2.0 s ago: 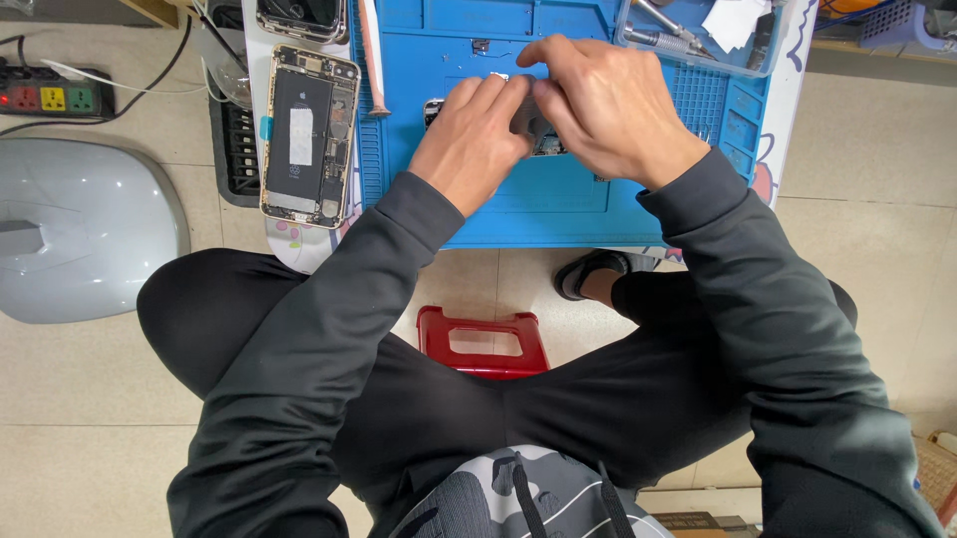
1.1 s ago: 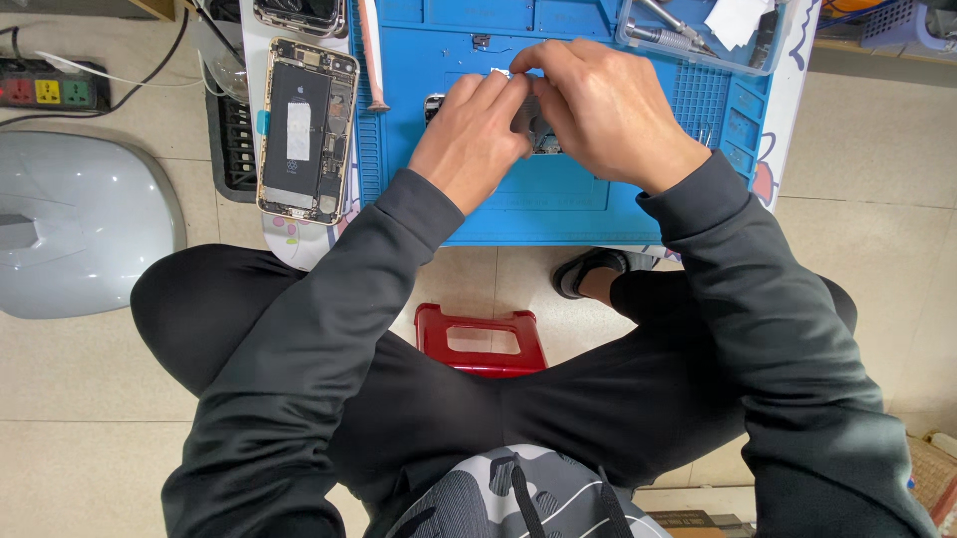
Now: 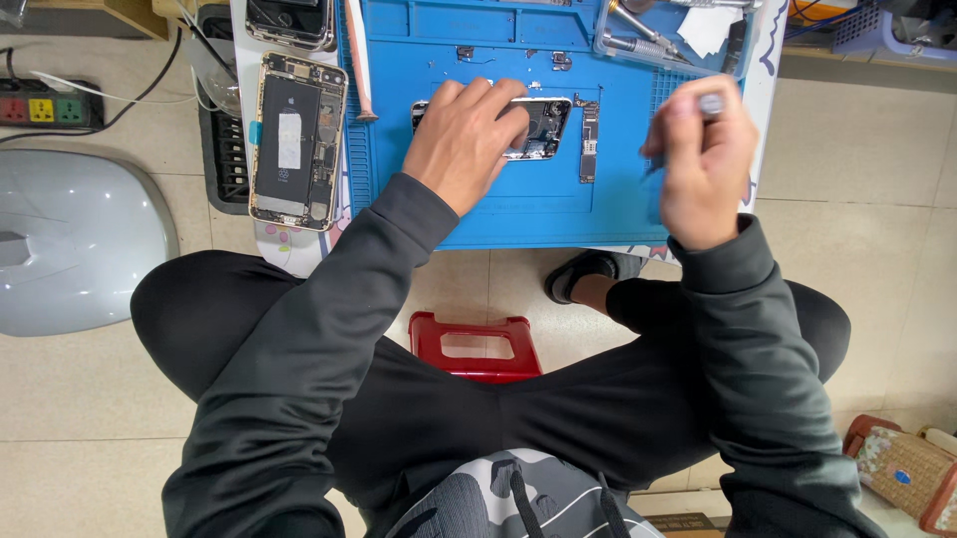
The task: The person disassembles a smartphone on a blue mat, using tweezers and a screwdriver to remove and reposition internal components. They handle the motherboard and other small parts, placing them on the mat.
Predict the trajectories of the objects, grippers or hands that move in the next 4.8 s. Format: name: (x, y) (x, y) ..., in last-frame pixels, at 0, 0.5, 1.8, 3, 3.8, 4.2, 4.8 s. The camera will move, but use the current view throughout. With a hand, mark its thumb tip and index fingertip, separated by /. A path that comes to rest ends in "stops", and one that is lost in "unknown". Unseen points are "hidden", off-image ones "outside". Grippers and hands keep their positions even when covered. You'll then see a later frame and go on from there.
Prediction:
white-edged opened smartphone housing: (501, 129) (499, 125) (500, 127) (511, 143) (508, 147) (509, 146) (504, 136)
grey precision screwdriver: (685, 131) (533, 189) (524, 177) (720, 23) (683, 36) stops
curved metal tweezers: (674, 175) (674, 175) (674, 175) (674, 175) (674, 175) (667, 177) (582, 174)
left hand: (484, 139)/(507, 142) (488, 129)/(515, 117) (479, 116)/(506, 102) (479, 130)/(512, 130) (471, 136)/(507, 136) (473, 130)/(506, 136) (490, 118)/(529, 90)
right hand: (683, 94)/(668, 115) (527, 176)/(516, 160) (536, 183)/(520, 157) (715, 24)/(717, 10) (713, 37)/(712, 37) (661, 148)/(679, 161) (569, 181)/(559, 153)

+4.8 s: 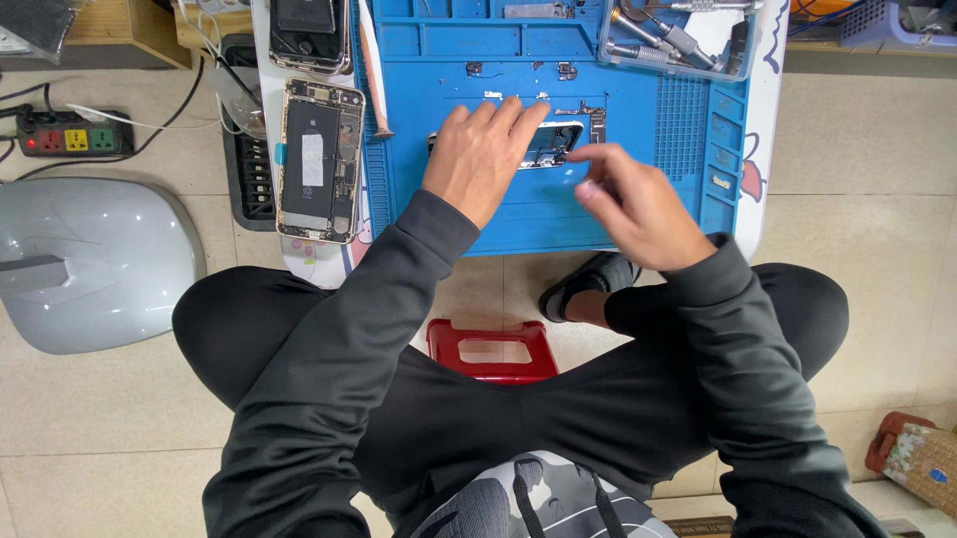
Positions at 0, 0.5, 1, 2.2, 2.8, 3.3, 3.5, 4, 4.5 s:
curved metal tweezers: (595, 179) (558, 177) (558, 176) (555, 176) (568, 180) (705, 175) (714, 142) (742, 137) (722, 136)
left hand: (503, 129)/(539, 100) (515, 135)/(539, 118) (514, 136)/(537, 122) (496, 133)/(526, 130) (507, 127)/(541, 90) (496, 131)/(542, 88) (495, 131)/(540, 94) stops
right hand: (582, 186)/(571, 159) (558, 178)/(550, 169) (557, 175)/(546, 167) (552, 177)/(545, 170) (560, 179)/(556, 166) (701, 150)/(690, 133) (691, 141)/(693, 151) (705, 131)/(708, 132) (694, 130)/(699, 130)

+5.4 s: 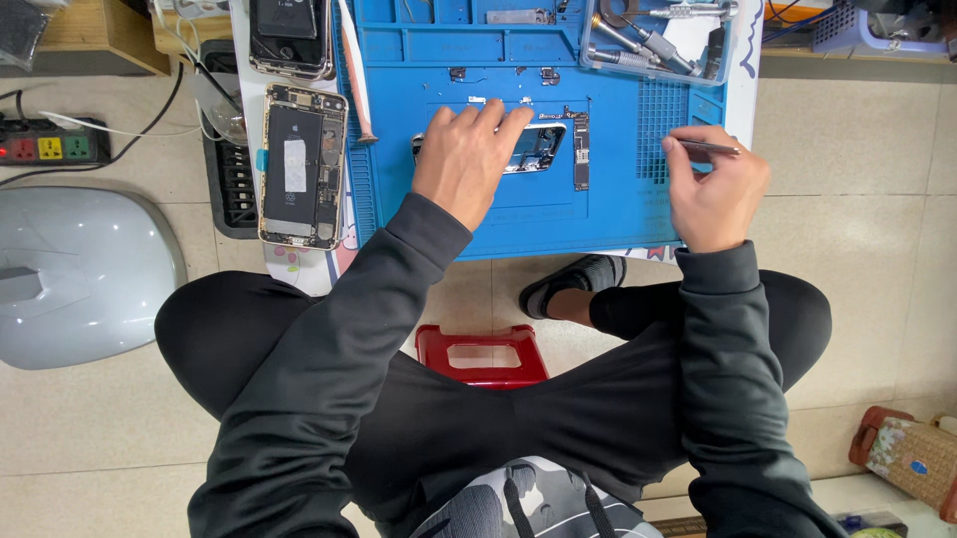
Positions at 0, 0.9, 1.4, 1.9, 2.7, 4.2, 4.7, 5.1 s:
curved metal tweezers: (703, 146) (556, 173) (553, 175) (553, 176) (546, 184) (651, 156) (659, 166) (655, 180)
left hand: (481, 134)/(521, 108) (497, 143)/(523, 127) (500, 140)/(523, 128) (500, 139)/(522, 130) (499, 140)/(521, 133) (487, 139)/(522, 100) (491, 136)/(520, 111) (492, 154)/(522, 117)
right hand: (672, 139)/(670, 138) (534, 173)/(531, 170) (534, 174)/(532, 171) (534, 174)/(531, 171) (532, 175)/(528, 171) (660, 159)/(660, 137) (651, 176)/(642, 176) (659, 125)/(651, 117)

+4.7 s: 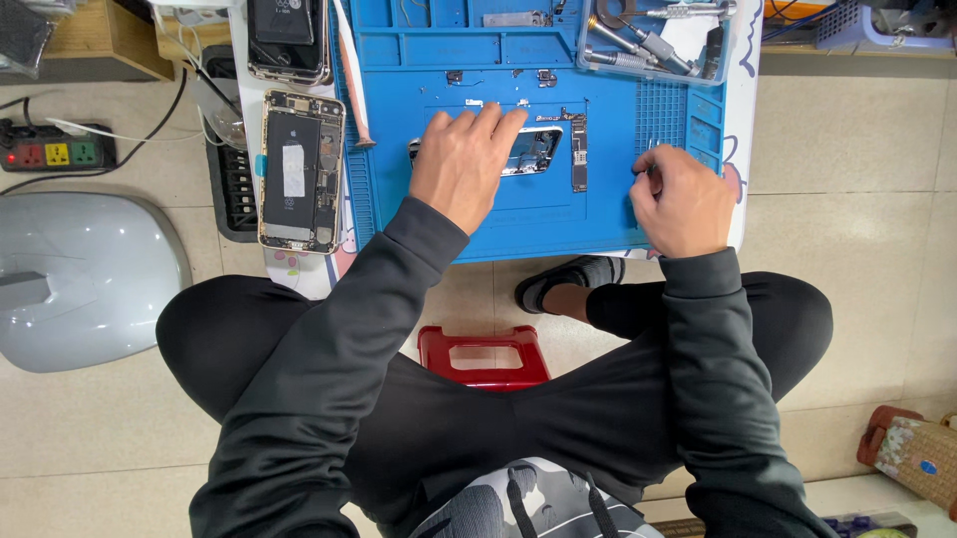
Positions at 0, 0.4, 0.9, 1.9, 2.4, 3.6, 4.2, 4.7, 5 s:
grey precision screwdriver: (659, 49) (659, 49) (662, 48) (561, 127) (540, 129) (537, 132) (540, 130) (560, 118) (564, 127)
right hand: (649, 176)/(640, 176) (654, 125)/(645, 118) (679, 42)/(681, 37) (561, 112)/(554, 123) (525, 129)/(542, 136) (520, 131)/(536, 138) (524, 129)/(539, 135) (561, 93)/(571, 111) (559, 108)/(572, 119)

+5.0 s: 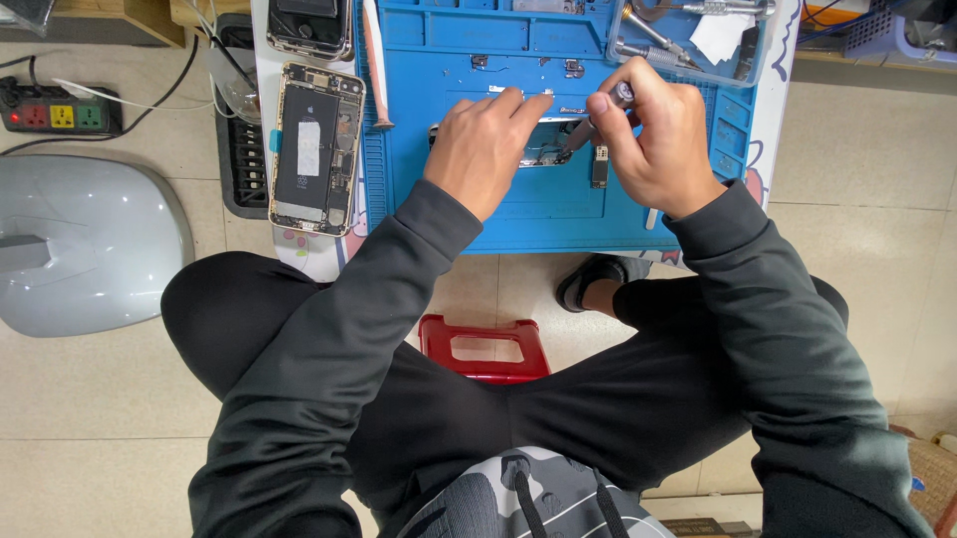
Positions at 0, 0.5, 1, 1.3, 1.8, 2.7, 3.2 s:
grey precision screwdriver: (594, 120) (599, 189) (588, 188) (584, 190) (586, 188) (585, 184) (595, 175)
left hand: (512, 123)/(547, 95) (506, 131)/(539, 113) stops
right hand: (592, 99)/(603, 111) (578, 196)/(591, 191) (564, 205)/(566, 197) (562, 207)/(563, 194) (566, 204)/(566, 195) (563, 201)/(565, 193) (570, 183)/(572, 177)

